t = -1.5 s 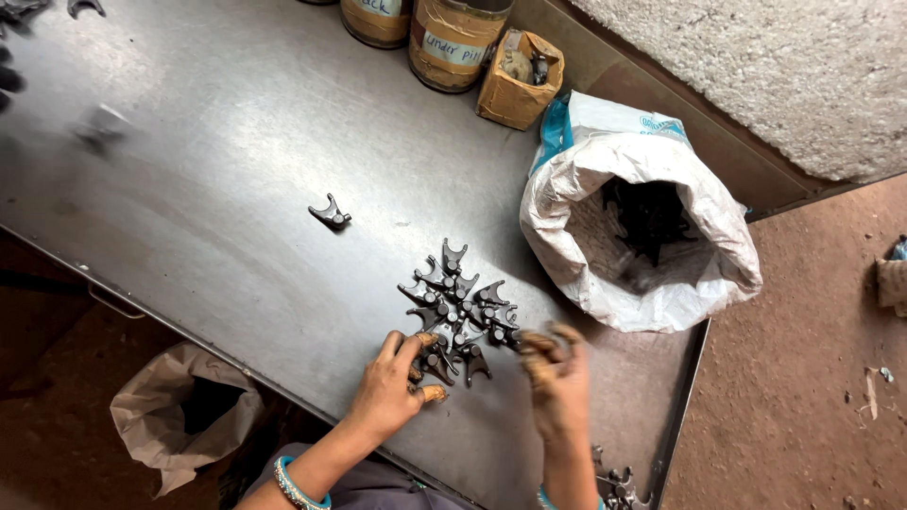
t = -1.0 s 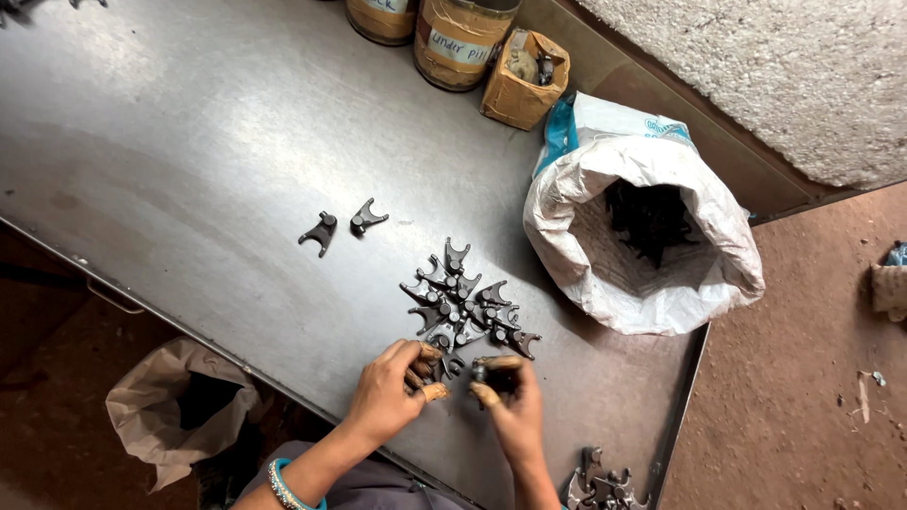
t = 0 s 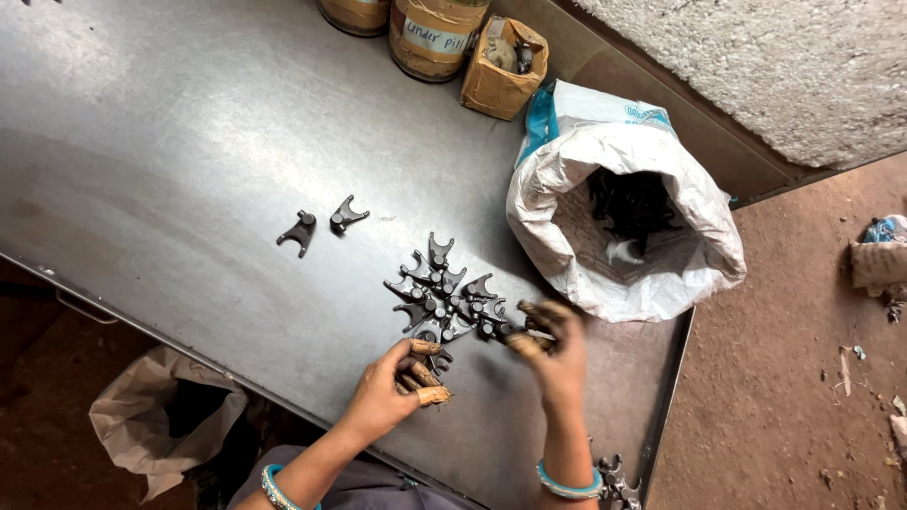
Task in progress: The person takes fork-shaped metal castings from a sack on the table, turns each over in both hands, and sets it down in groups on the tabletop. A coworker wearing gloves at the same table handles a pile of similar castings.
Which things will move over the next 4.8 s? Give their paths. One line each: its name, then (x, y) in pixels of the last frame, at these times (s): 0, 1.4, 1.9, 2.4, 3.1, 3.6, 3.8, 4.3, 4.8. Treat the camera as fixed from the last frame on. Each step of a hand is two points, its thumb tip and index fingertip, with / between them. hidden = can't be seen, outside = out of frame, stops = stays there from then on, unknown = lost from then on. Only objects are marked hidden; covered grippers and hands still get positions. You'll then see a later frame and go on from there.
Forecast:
fork-shaped metal casting: (522, 331) (462, 391) hidden hidden hidden hidden hidden hidden hidden
fork-shaped metal casting: hidden (488, 322) (489, 347) (490, 381) (479, 385) (473, 383) (466, 382) hidden hidden
fork-shaped metal casting: hidden hidden (486, 321) (486, 321) (486, 321) (486, 321) (486, 321) (502, 310) (484, 366)
left hand: (440, 391)/(431, 354) (439, 374)/(438, 375) (427, 378)/(413, 341) (435, 378)/(424, 350) (454, 394)/(453, 377) (453, 407)/(450, 390) (448, 405)/(444, 390) (435, 386)/(423, 364) (435, 381)/(426, 361)
right hand: (522, 339)/(541, 312) (484, 395)/(478, 393) (472, 359)/(488, 335) (491, 396)/(504, 389) (499, 382)/(492, 377) (500, 371)/(493, 365) (494, 377)/(489, 372) (491, 321)/(506, 296) (485, 378)/(500, 351)

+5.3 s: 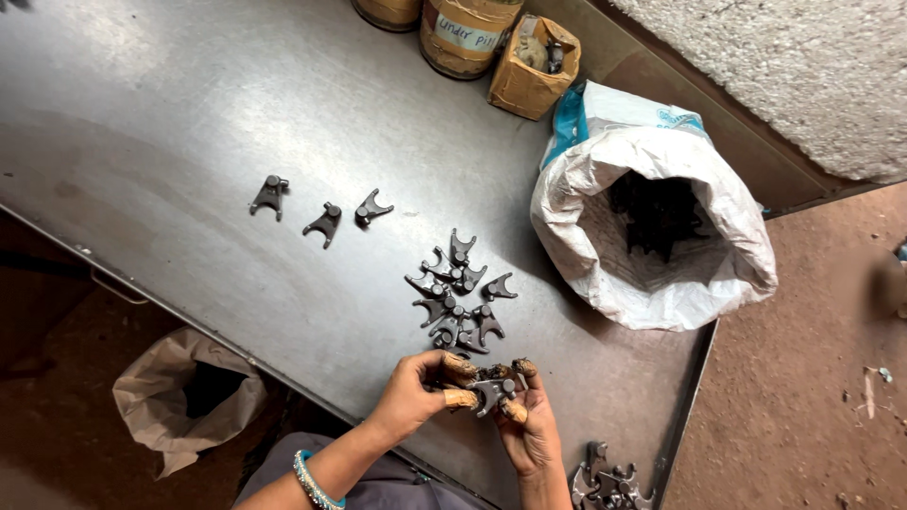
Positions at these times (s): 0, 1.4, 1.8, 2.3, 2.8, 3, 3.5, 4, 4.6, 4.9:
fork-shaped metal casting: hidden (496, 378) (497, 386) (493, 387) (520, 339) (512, 339) (521, 148) hidden hidden hidden
fork-shaped metal casting: (497, 288) (497, 288) (497, 288) (497, 288) (497, 288) (497, 288) (497, 288) (495, 284) (512, 393) (511, 393)
left hand: (471, 396)/(472, 372) (455, 377)/(447, 347) (480, 392)/(484, 366) (471, 393)/(469, 377) (456, 385)/(446, 363) (451, 380)/(441, 360) (457, 364)/(450, 342) (453, 387)/(448, 354) (465, 402)/(452, 343) (467, 386)/(456, 344)
right hand: (509, 400)/(520, 362) (501, 396)/(515, 377) (517, 390)/(509, 370) (516, 386)/(498, 375) (516, 352)/(524, 323) (503, 350)/(509, 324) (516, 155)/(524, 138) (487, 236)/(486, 221) (514, 422)/(526, 398) (508, 417)/(523, 404)

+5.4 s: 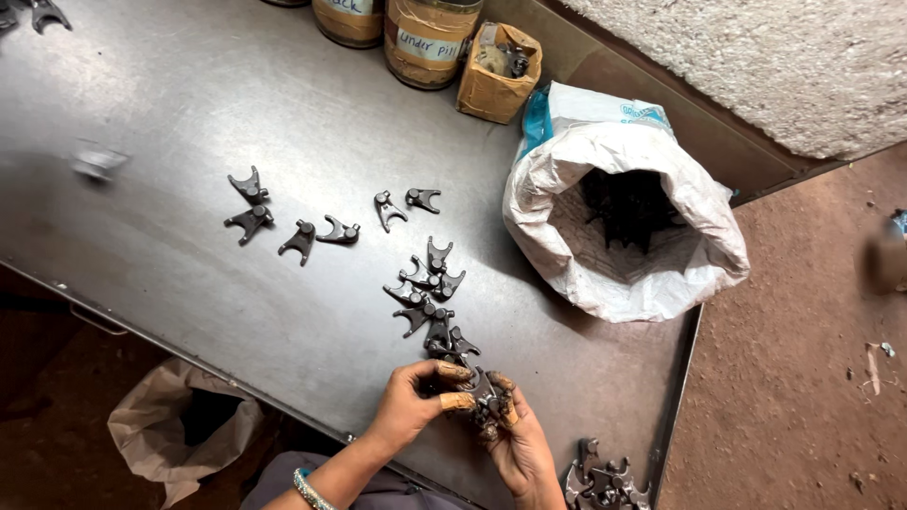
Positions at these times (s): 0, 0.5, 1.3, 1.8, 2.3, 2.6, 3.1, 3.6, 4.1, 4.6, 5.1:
fork-shaped metal casting: (462, 344) (462, 344) (481, 367) (486, 371) (499, 403) (501, 400) hidden hidden hidden hidden hidden
fork-shaped metal casting: hidden hidden (454, 373) (454, 373) (454, 373) (454, 373) (455, 366) (495, 395) (485, 396) hidden hidden
fork-shaped metal casting: hidden hidden (443, 347) (443, 347) (443, 347) (443, 347) (443, 347) (443, 347) (443, 347) (454, 352) (460, 369)
fork-shaped metal casting: hidden hidden hidden hidden hidden hidden (416, 299) (416, 316) stops
left hand: (466, 399)/(468, 373) (455, 399)/(454, 387) (142, 433)/(125, 424) (123, 389)/(100, 394) (352, 337)/(336, 316) (411, 358)/(383, 281) (414, 355)/(401, 289) (426, 370)/(416, 325) (431, 380)/(421, 336) (429, 378)/(420, 336) (454, 386)/(445, 373)
right hand: (500, 400)/(496, 377) (489, 402)/(486, 377) (482, 365)/(501, 350) (495, 385)/(509, 361) (518, 382)/(497, 379) (513, 383)/(503, 373) (440, 383)/(471, 347) (489, 406)/(507, 379) (499, 387)/(499, 371) (447, 365)/(465, 338) (488, 374)/(489, 355)

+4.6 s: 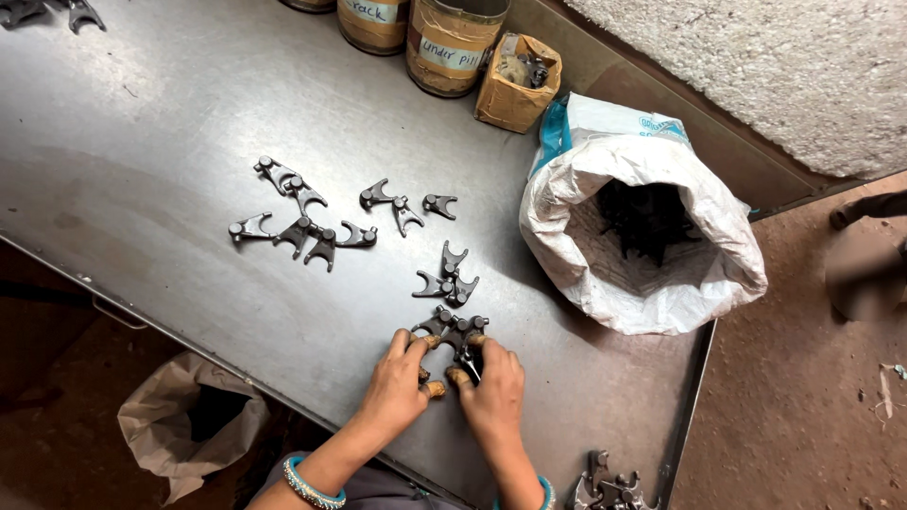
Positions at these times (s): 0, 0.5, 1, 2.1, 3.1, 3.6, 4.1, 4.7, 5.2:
fork-shaped metal casting: (468, 361) (473, 379) (485, 388) hidden hidden hidden hidden hidden hidden
fork-shaped metal casting: (473, 330) (473, 330) (473, 330) (470, 384) hidden hidden hidden hidden hidden
fork-shaped metal casting: (455, 336) (455, 336) (455, 336) (454, 338) (467, 353) (500, 389) (532, 372) hidden hidden
fork-shaped metal casting: (432, 324) (432, 326) (432, 326) (435, 331) (440, 346) (450, 358) (458, 388) (468, 382) (478, 384)
left hand: (438, 385)/(430, 343) (463, 395)/(455, 381) (453, 386)/(453, 378) (438, 357)/(438, 317) (434, 376)/(433, 334) (445, 386)/(450, 345) (460, 414)/(468, 374) (449, 386)/(456, 361) (460, 390)/(453, 373)
right hand: (456, 373)/(476, 347) (497, 384)/(499, 365) (502, 386)/(496, 374) (479, 408)/(492, 381) (471, 373)/(474, 335) (521, 390)/(510, 388) (551, 351)/(542, 348) (477, 398)/(487, 376) (501, 384)/(492, 370)

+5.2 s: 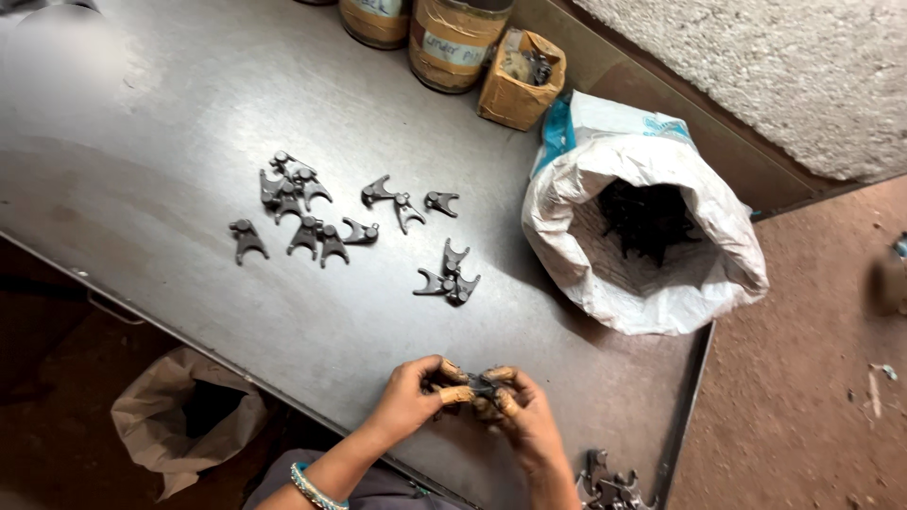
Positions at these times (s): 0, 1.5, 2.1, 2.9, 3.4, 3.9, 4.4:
fork-shaped metal casting: hidden (412, 298) (476, 321) (501, 388) (549, 352) hidden hidden
fork-shaped metal casting: hidden hidden hidden (461, 344) (461, 344) (459, 357) (482, 387)
fork-shaped metal casting: hidden (375, 248) (405, 305) stops
fork-shaped metal casting: hidden (381, 312) (434, 362) (438, 383) (441, 397) stops
left hand: (464, 392)/(457, 374) (373, 343)/(390, 278) (421, 392)/(422, 315) (464, 404)/(459, 358) (454, 387)/(440, 367) (433, 385)/(413, 343) (463, 399)/(465, 372)
right hand: (505, 385)/(495, 372) (512, 382)/(498, 367) (484, 335)/(487, 297) (517, 393)/(520, 363) (545, 354)/(542, 339) (474, 379)/(466, 358) (503, 394)/(505, 366)

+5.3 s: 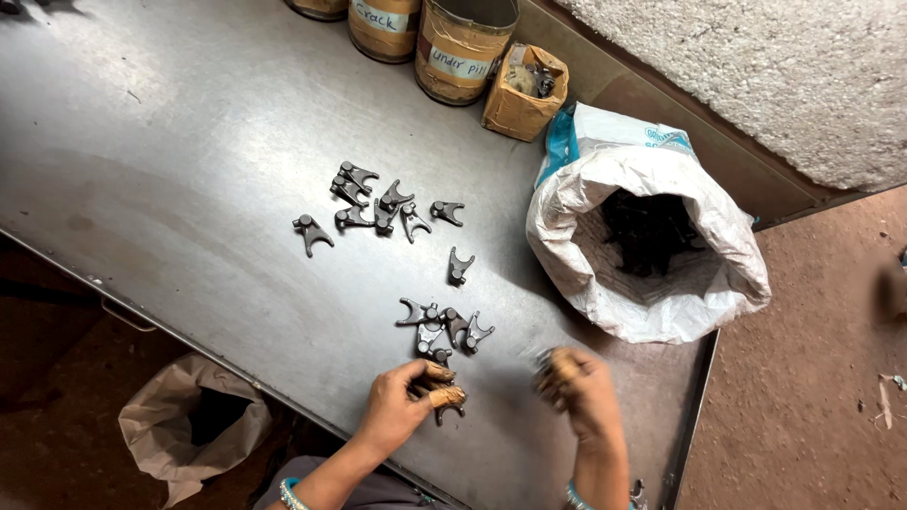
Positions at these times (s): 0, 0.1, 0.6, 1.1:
fork-shaped metal casting: (476, 333) (476, 333) (475, 371) (488, 393)
left hand: (455, 393)/(447, 375) (447, 387)/(441, 370) (438, 384)/(437, 366) (454, 388)/(453, 368)
right hand: (559, 354)/(551, 353) (582, 330)/(575, 318) (471, 387)/(490, 372) (487, 412)/(518, 389)

